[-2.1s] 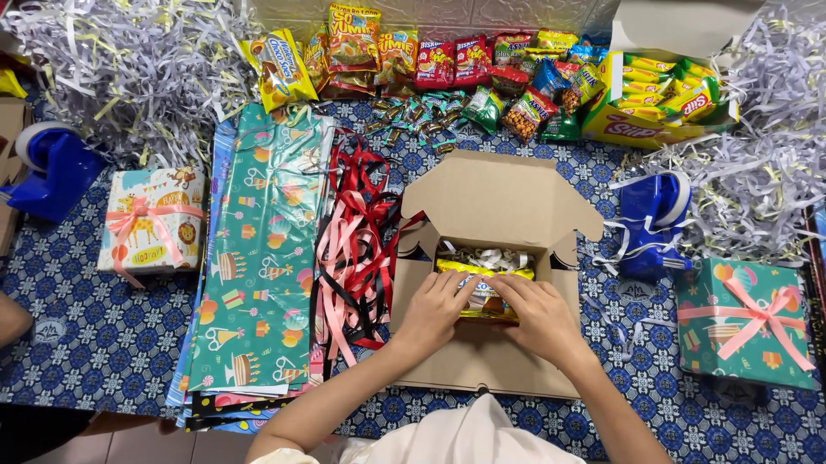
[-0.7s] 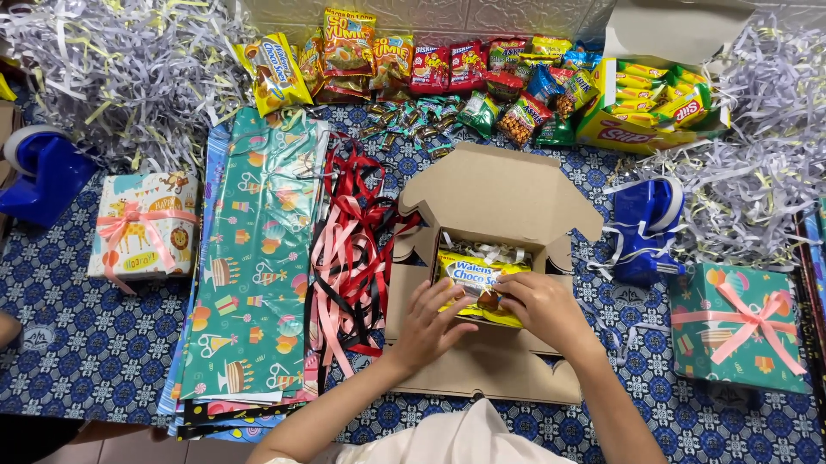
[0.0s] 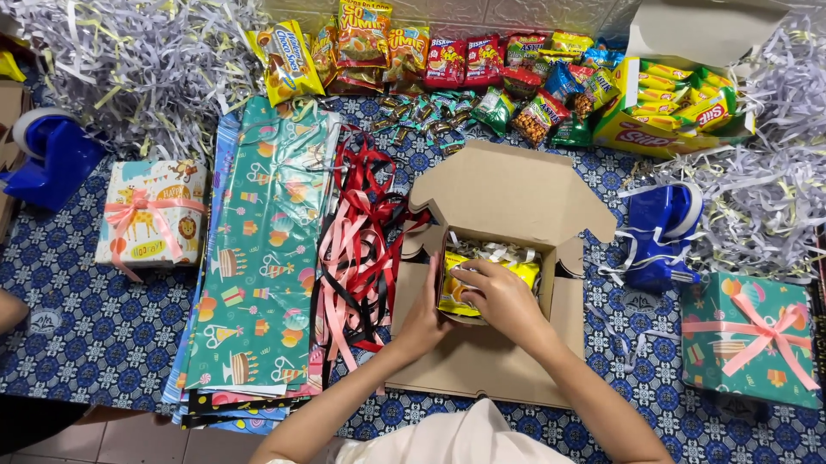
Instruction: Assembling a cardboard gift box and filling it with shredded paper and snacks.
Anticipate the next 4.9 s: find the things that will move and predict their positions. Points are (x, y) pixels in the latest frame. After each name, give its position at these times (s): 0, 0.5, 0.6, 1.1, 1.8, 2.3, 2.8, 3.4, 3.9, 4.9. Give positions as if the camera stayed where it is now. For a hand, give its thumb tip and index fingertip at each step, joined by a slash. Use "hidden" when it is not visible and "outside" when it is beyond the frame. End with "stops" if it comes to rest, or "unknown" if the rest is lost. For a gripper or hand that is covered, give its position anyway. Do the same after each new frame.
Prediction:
left hand: (470, 320)/(431, 256) (440, 312)/(427, 254) (436, 302)/(423, 252) (473, 332)/(488, 274) (463, 301)/(478, 261) (460, 309)/(467, 271) (463, 307)/(470, 279) (462, 316)/(477, 258) (467, 303)/(486, 266) (478, 312)/(495, 265)
right hand: (462, 297)/(454, 276) (496, 288)/(486, 257) (511, 288)/(507, 265) (493, 330)/(508, 282) (515, 323)/(512, 271) (507, 332)/(508, 288) (508, 325)/(510, 302) (494, 325)/(487, 273) (493, 326)/(490, 279) (509, 299)/(505, 276)

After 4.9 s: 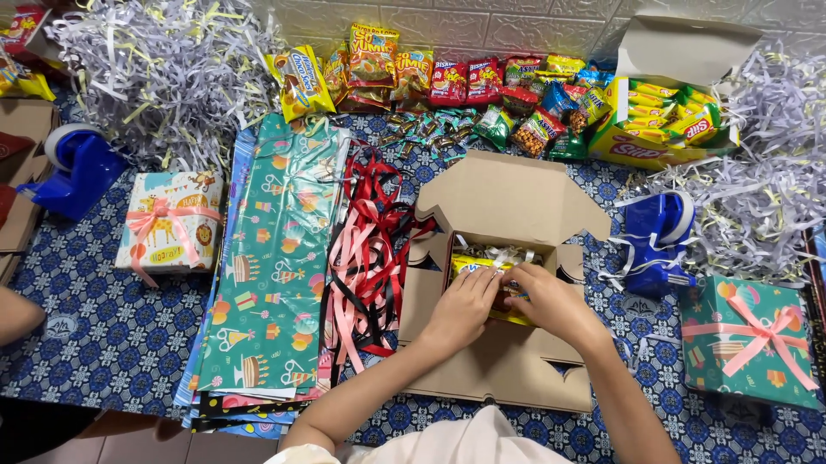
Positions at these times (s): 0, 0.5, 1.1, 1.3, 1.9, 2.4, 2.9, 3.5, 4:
red and green peanut snack packet: (538, 131) (538, 131) (533, 131) (532, 129) (580, 128) (525, 264) (529, 265) stops
left hand: (483, 318)/(500, 272) (484, 324)/(505, 271) (476, 320)/(504, 277) (476, 320)/(504, 277) (479, 318)/(504, 277) (480, 318)/(507, 281) (492, 325)/(508, 287) (521, 304)/(514, 278) (508, 274)/(506, 261)
right hand: (513, 303)/(509, 281) (545, 226)/(544, 223) (537, 128)/(565, 124) (526, 136)/(563, 119) (565, 126)/(603, 126) (531, 275)/(534, 246) (540, 273)/(536, 251) stops

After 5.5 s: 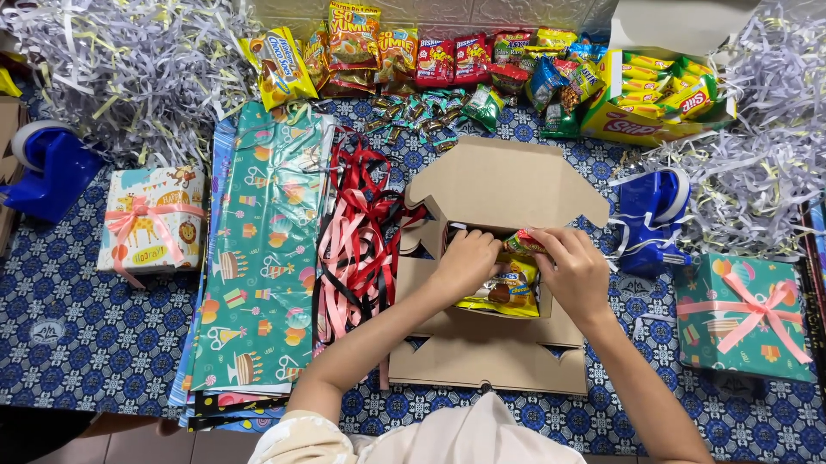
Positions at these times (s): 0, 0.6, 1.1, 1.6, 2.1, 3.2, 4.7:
left hand: (495, 267)/(495, 249) (491, 267)/(493, 251) (487, 266)/(492, 249) (500, 268)/(490, 243) (511, 293)/(492, 251) (504, 289)/(497, 254) (473, 325)/(443, 261)
right hand: (532, 249)/(533, 232) (535, 249)/(535, 231) (543, 248)/(546, 232) (538, 255)/(540, 242) (534, 248)/(530, 235) (527, 255)/(522, 230) (474, 307)/(465, 274)

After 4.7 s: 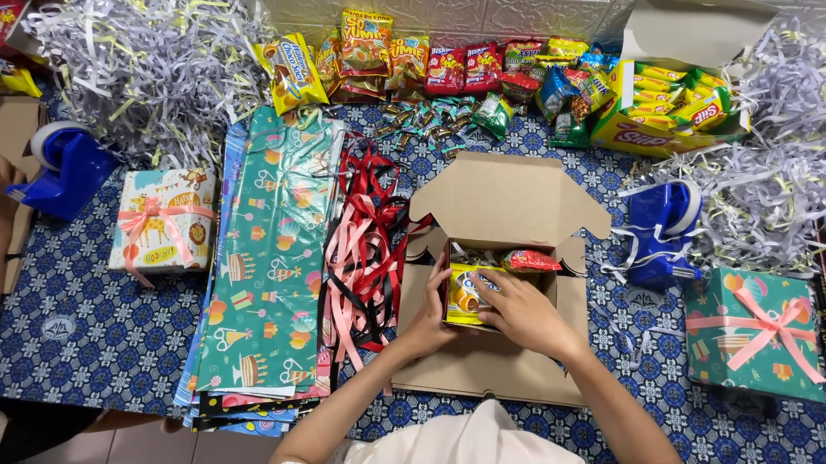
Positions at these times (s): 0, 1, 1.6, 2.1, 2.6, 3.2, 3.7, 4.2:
left hand: (480, 332)/(451, 267) (477, 333)/(446, 266) (477, 332)/(448, 266) (477, 330)/(447, 265) (477, 330)/(448, 265) (477, 329)/(447, 264) (476, 330)/(447, 263) (449, 278)/(448, 248)
right hand: (482, 314)/(474, 281) (526, 259)/(516, 251) (529, 262)/(524, 256) (513, 269)/(511, 254) (518, 265)/(511, 249) (531, 260)/(521, 256) (534, 261)/(529, 248) (542, 281)/(553, 238)

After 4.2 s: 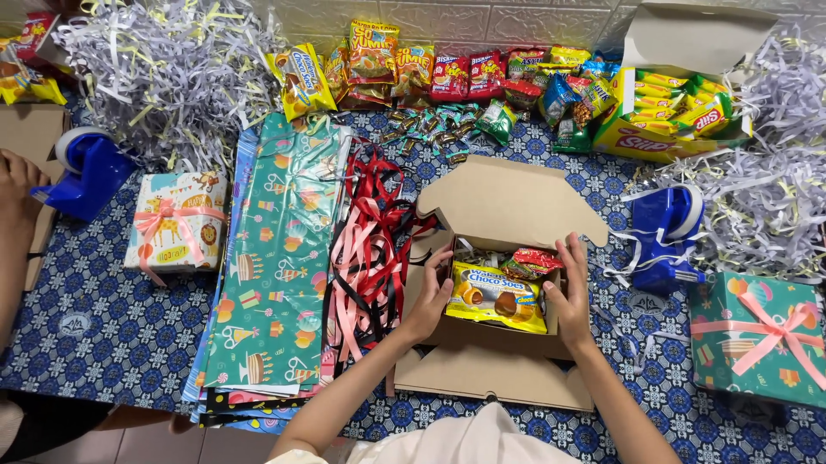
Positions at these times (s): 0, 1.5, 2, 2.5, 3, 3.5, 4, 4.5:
open brown cardboard gift box: (505, 267) (495, 252) (503, 260) stops
red Biskies snack packet: (487, 76) (481, 66) (477, 201) (473, 257) stops
left hand: (454, 280)/(453, 252) (458, 265)/(456, 232) (453, 261)/(458, 233) (451, 265)/(455, 235) (451, 267)/(455, 234) (452, 268)/(463, 239) (436, 264)/(472, 250) (448, 263)/(468, 248)
right hand: (547, 284)/(557, 242) (445, 82)/(465, 67) (480, 217)/(481, 193) (497, 265)/(490, 253) (491, 259)/(490, 253) (483, 254)/(489, 253) (498, 254)/(499, 257) (487, 258)/(487, 248)

